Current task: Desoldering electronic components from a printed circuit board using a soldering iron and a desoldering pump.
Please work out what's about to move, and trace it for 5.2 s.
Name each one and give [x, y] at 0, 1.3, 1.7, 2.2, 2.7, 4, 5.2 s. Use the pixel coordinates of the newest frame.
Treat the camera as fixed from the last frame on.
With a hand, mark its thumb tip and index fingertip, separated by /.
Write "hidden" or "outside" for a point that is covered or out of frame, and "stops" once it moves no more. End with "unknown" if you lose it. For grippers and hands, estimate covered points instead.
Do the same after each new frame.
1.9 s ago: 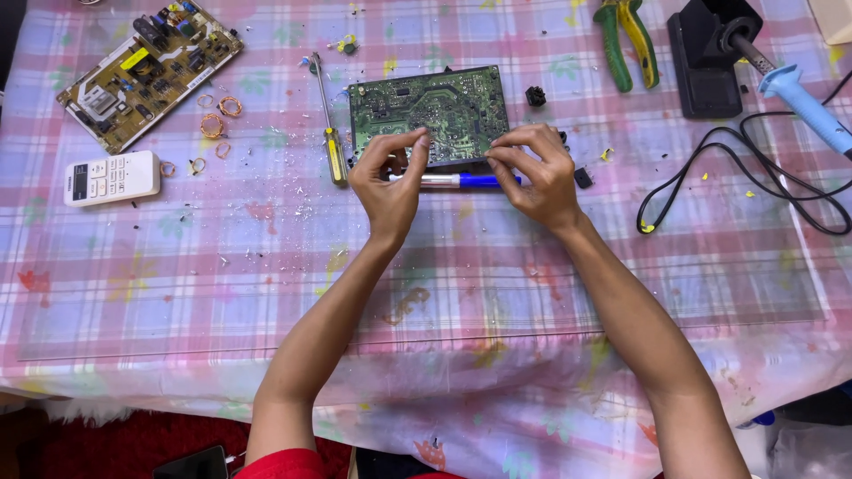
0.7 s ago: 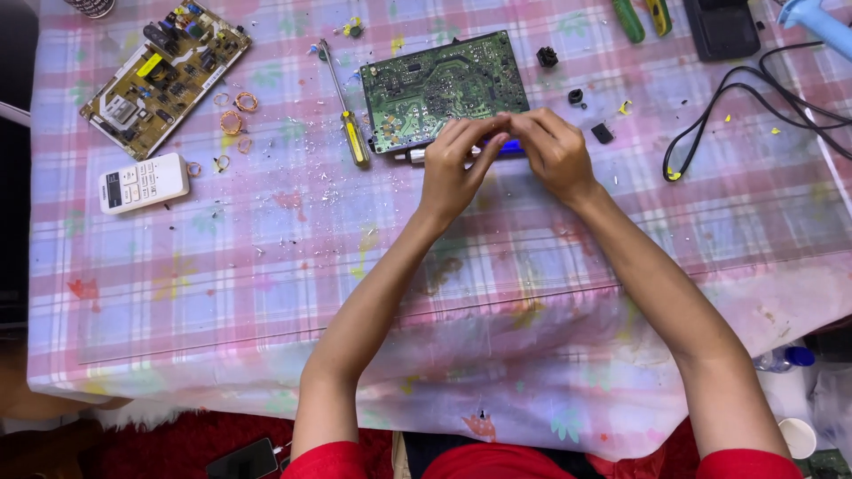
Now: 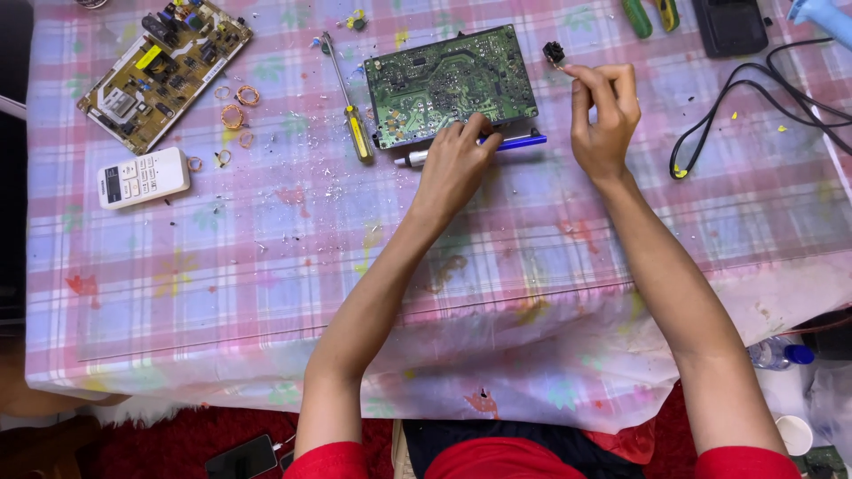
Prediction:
blue and silver desoldering pump: [477, 148] [389, 90] [391, 93] [375, 83] [371, 82] [370, 85] [370, 91]
left hand: [472, 145]/[489, 139] [370, 82]/[389, 73] [372, 84]/[394, 73] [359, 82]/[350, 65] [359, 82]/[341, 63] [363, 83]/[336, 67] [363, 89]/[337, 74]
right hand: [583, 77]/[568, 69] [482, 125]/[479, 123] [481, 133]/[476, 128] [481, 127]/[478, 115] [483, 122]/[481, 112] [482, 126]/[482, 114] [493, 124]/[477, 106]

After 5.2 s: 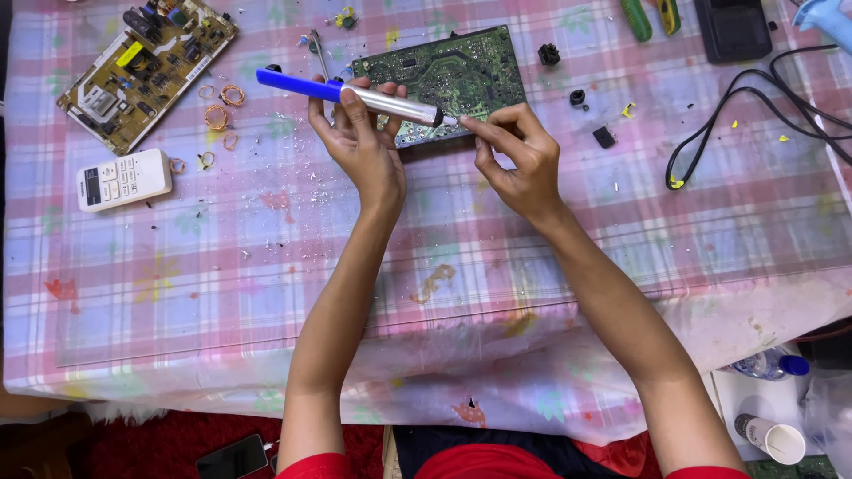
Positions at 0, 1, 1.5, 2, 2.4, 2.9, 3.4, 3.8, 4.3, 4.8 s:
blue and silver desoldering pump: [354, 97] [373, 99] [360, 98] [372, 97] [375, 101] [360, 97] [378, 83] [359, 89] [370, 85] [381, 81]
left hand: [347, 95]/[322, 78] [366, 97]/[348, 83] [353, 95]/[329, 80] [368, 96]/[344, 79] [365, 95]/[347, 76] [410, 97]/[389, 79] [434, 103]/[399, 68] [408, 92]/[380, 76] [420, 96]/[395, 73] [377, 84]/[391, 69]
right hand: [483, 133]/[465, 116] [468, 138]/[477, 133] [472, 134]/[470, 123] [472, 134]/[482, 122] [481, 127]/[496, 133] [464, 134]/[461, 117] [476, 127]/[477, 109] [489, 118]/[488, 113] [490, 115]/[486, 114] [494, 125]/[491, 125]

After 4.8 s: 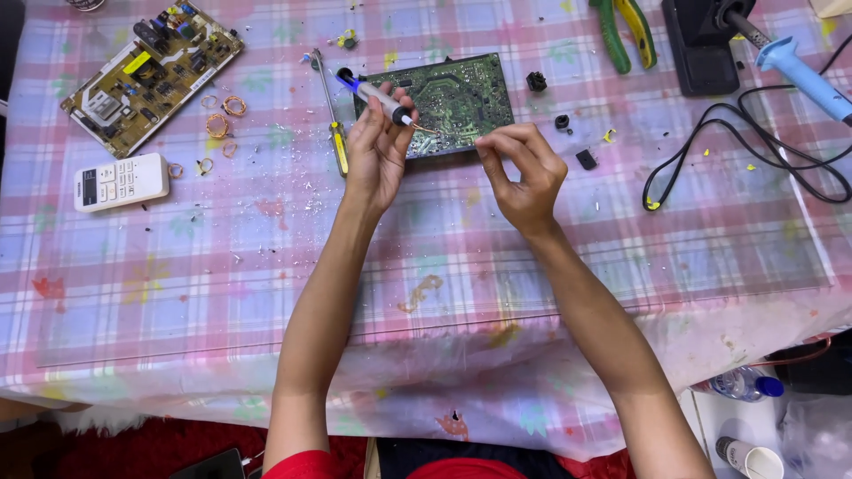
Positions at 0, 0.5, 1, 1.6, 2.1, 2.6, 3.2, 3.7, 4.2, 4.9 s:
blue and silver desoldering pump: [378, 98] [355, 93] [344, 97] [344, 94] [352, 95] [342, 98] [353, 101] [349, 99] [350, 105] [373, 109]
left hand: [373, 102]/[388, 88] [401, 112]/[370, 78] [398, 111]/[361, 80] [400, 113]/[363, 80] [413, 116]/[381, 84] [399, 111]/[365, 86] [409, 117]/[374, 89] [403, 115]/[367, 89] [403, 117]/[368, 91] [423, 122]/[388, 98]
right hand: [481, 142]/[479, 142] [474, 143]/[470, 142] [467, 153]/[461, 139] [468, 146]/[458, 135] [468, 146]/[467, 144] [466, 145]/[462, 131] [471, 138]/[476, 135] [477, 137]/[484, 136] [478, 135]/[487, 143] [473, 138]/[483, 151]

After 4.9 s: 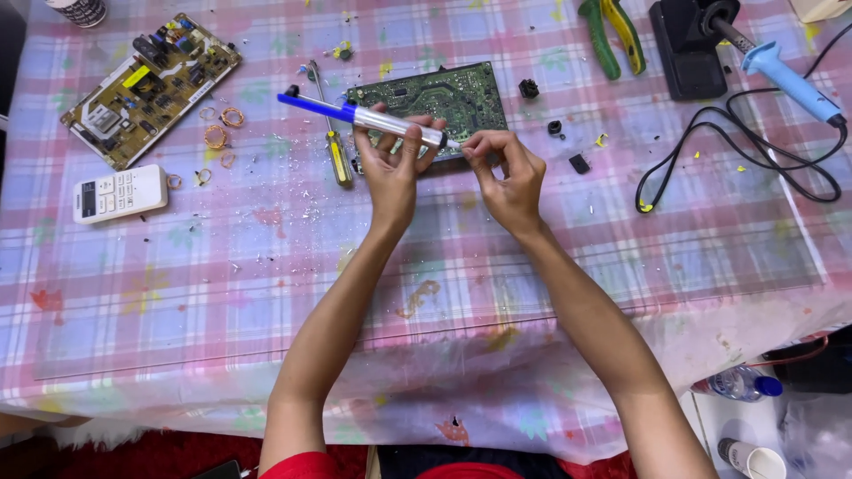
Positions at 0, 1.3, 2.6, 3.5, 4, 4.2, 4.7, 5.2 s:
blue and silver desoldering pump: [366, 117] [361, 99] [370, 120] [344, 144] [372, 137] [375, 138] [352, 160] [353, 161]
left hand: [416, 129]/[381, 106] [346, 108]/[376, 88] [378, 126]/[387, 111] [341, 134]/[328, 146] [390, 132]/[387, 118] [399, 138]/[398, 122] [330, 152]/[369, 177] [341, 145]/[350, 144]
right hand: [466, 144]/[475, 157] [528, 109]/[541, 121] [555, 116]/[549, 106] [548, 115]/[545, 105] stops

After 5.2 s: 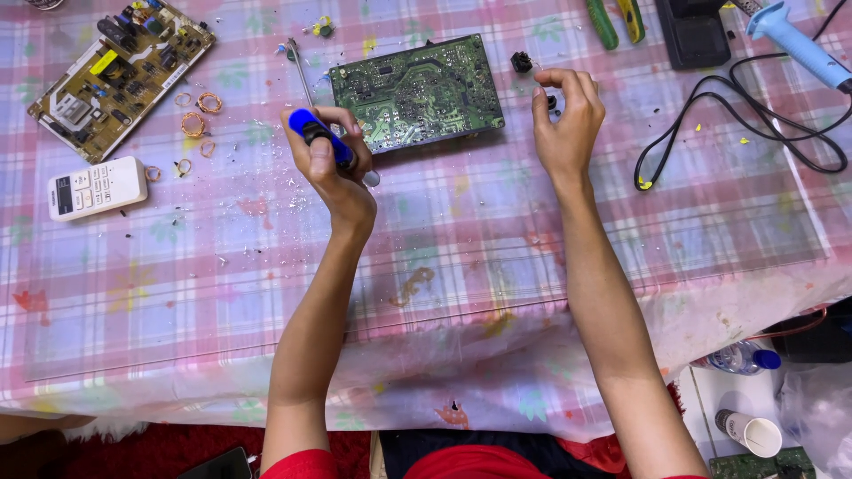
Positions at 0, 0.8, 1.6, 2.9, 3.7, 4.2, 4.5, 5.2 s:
blue and silver desoldering pump: [335, 149] [334, 134] [362, 117] [359, 111] [360, 114] [371, 119] [354, 113] [399, 117]
light blue soldering iron: [779, 28] [779, 28] [779, 28] [784, 19] [720, 20] [579, 62] [553, 59] [569, 77]
left hand: [320, 133]/[332, 131] [327, 122]/[312, 138] [380, 109]/[367, 100] [376, 104]/[365, 98] [378, 105]/[365, 94] [389, 116]/[385, 106] [371, 114]/[356, 93] [415, 121]/[399, 102]
right hand: [541, 91]/[538, 78] [558, 89]/[549, 77] [610, 76]/[625, 60] [799, 13]/[801, 14] [751, 17]/[749, 16] [613, 49]/[622, 54] [581, 41]/[588, 49] [589, 63]/[597, 70]

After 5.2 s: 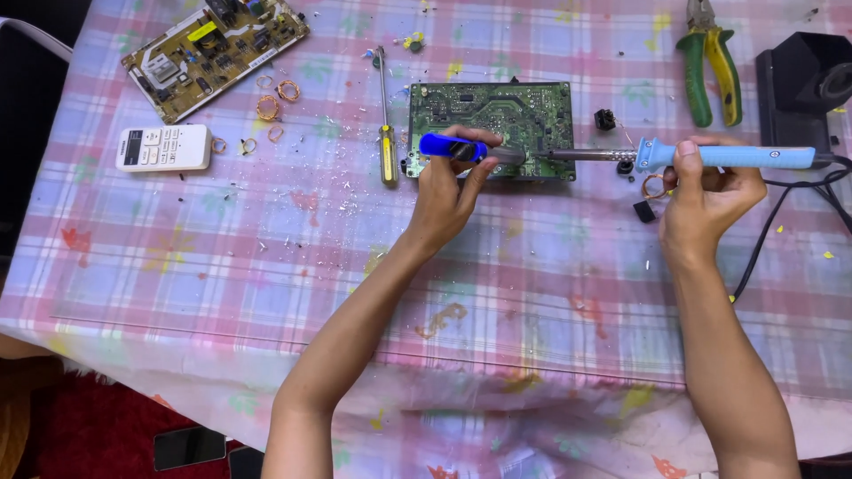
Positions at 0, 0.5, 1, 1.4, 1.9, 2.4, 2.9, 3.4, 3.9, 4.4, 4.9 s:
blue and silver desoldering pump: [477, 152] [478, 152] [479, 152] [476, 150] [474, 142] [471, 139] [468, 138] [465, 137] [462, 138] [470, 147] [437, 140]
light blue soldering iron: [671, 156] [667, 154] [668, 154] [667, 154] [664, 145] [629, 117] [617, 119] [622, 126] [627, 133] [640, 99] [645, 129]
left hand: [493, 160]/[480, 137] [493, 162]/[481, 141] [494, 163]/[482, 140] [491, 159]/[481, 137] [491, 152]/[481, 132] [490, 150]/[478, 128] [487, 147]/[475, 125] [484, 145]/[468, 122] [478, 142]/[468, 124] [486, 157]/[473, 134] [455, 144]/[435, 122]
right hand: [685, 141]/[691, 149] [685, 140]/[693, 148] [686, 138]/[693, 148] [686, 138]/[692, 147] [685, 128]/[692, 139] [653, 86]/[667, 98] [634, 88]/[654, 97] [635, 99]/[653, 108] [633, 109]/[651, 114] [640, 76]/[650, 90] [652, 110]/[667, 112]

